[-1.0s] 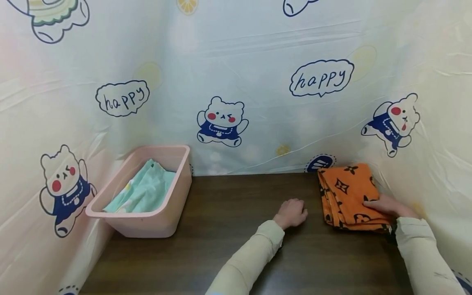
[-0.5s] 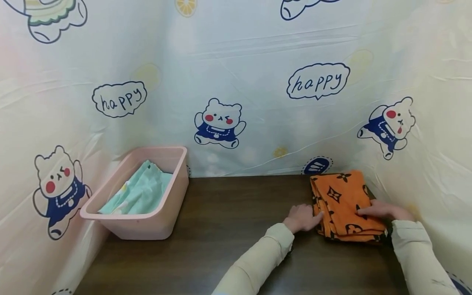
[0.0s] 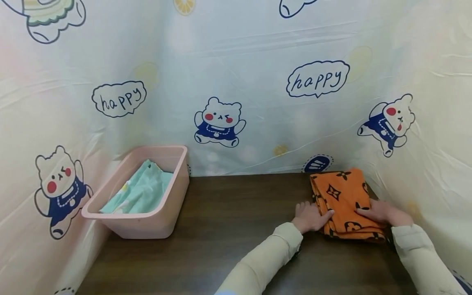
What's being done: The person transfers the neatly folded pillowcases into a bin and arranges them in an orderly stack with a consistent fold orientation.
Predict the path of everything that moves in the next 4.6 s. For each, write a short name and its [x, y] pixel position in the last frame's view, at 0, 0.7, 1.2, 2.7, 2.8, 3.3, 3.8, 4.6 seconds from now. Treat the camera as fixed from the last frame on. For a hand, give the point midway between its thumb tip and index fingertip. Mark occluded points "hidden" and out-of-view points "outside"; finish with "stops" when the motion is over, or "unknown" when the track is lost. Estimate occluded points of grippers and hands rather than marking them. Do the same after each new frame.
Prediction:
folded orange patterned pillowcases: [344, 205] [345, 203] [343, 205] [342, 207] [342, 208] [339, 207] [339, 205] [335, 205]
right hand: [355, 206] [359, 210] [358, 215] [355, 216] [355, 216] [351, 215] [351, 213] [347, 210]

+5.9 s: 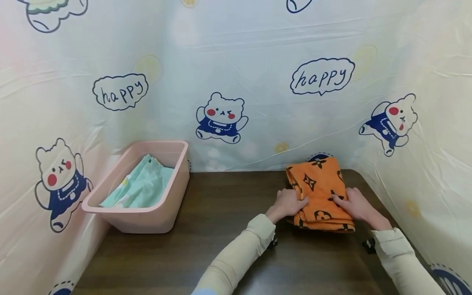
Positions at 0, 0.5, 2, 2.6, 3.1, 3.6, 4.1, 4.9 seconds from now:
folded orange patterned pillowcases: [319, 194] [312, 193] [300, 191] [299, 191] [300, 190] [299, 189] [298, 190] [290, 187]
left hand: [295, 203] [288, 203] [275, 199] [275, 199] [276, 199] [276, 198] [274, 198] [267, 194]
right hand: [328, 199] [321, 199] [308, 193] [309, 195] [310, 195] [310, 195] [307, 193] [299, 190]

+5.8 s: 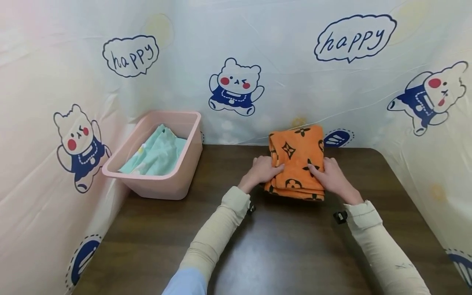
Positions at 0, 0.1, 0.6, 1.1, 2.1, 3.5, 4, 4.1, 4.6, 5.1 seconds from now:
folded orange patterned pillowcases: [296, 162] [295, 163] [290, 162] [285, 161] [284, 165] [278, 162] [273, 162] [272, 162] [268, 159] [265, 157]
left hand: [271, 170] [270, 170] [265, 169] [261, 168] [258, 170] [252, 169] [248, 167] [247, 167] [242, 165] [239, 163]
right hand: [305, 169] [304, 169] [297, 165] [292, 165] [290, 167] [282, 164] [279, 163] [278, 163] [273, 162] [271, 161]

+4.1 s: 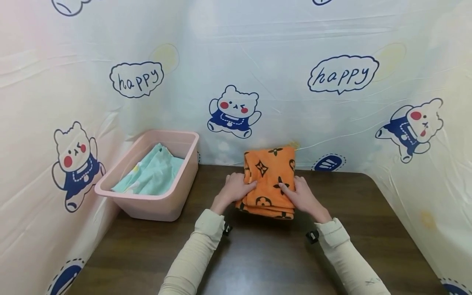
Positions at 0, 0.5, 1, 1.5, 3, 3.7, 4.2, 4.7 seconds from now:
folded orange patterned pillowcases: [268, 182] [264, 178] [261, 177] [259, 176] [251, 174] [243, 171] [237, 169] [231, 167]
left hand: [243, 186] [239, 184] [236, 182] [234, 180] [226, 176] [217, 172] [210, 170] [206, 167]
right hand: [274, 183] [269, 182] [267, 181] [265, 180] [256, 176] [249, 173] [243, 173] [239, 171]

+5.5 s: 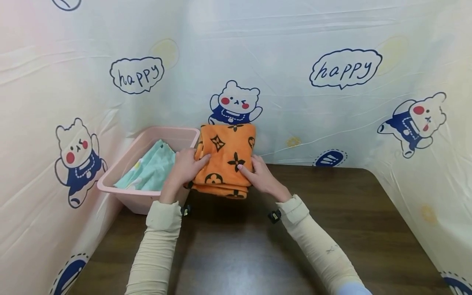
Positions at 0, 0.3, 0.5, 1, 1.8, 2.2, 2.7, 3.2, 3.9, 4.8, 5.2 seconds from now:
folded orange patterned pillowcases: [225, 160] [222, 158] [219, 158] [212, 153] [200, 145] [192, 144] [183, 142] [173, 142] [161, 139] [156, 148] [156, 154]
left hand: [197, 159] [193, 157] [191, 156] [184, 151] [173, 140] [164, 138] [154, 140] [142, 142] [130, 139] [124, 144] [126, 154]
right hand: [230, 163] [227, 161] [225, 160] [219, 157] [207, 152] [200, 151] [190, 151] [180, 153] [168, 147] [162, 163] [164, 168]

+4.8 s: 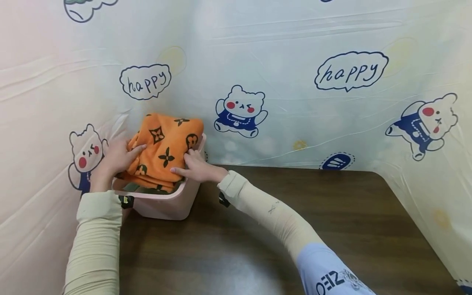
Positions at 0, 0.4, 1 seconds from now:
folded orange patterned pillowcases: [163, 152] [164, 158] [162, 165]
left hand: [133, 148] [135, 158] [139, 166]

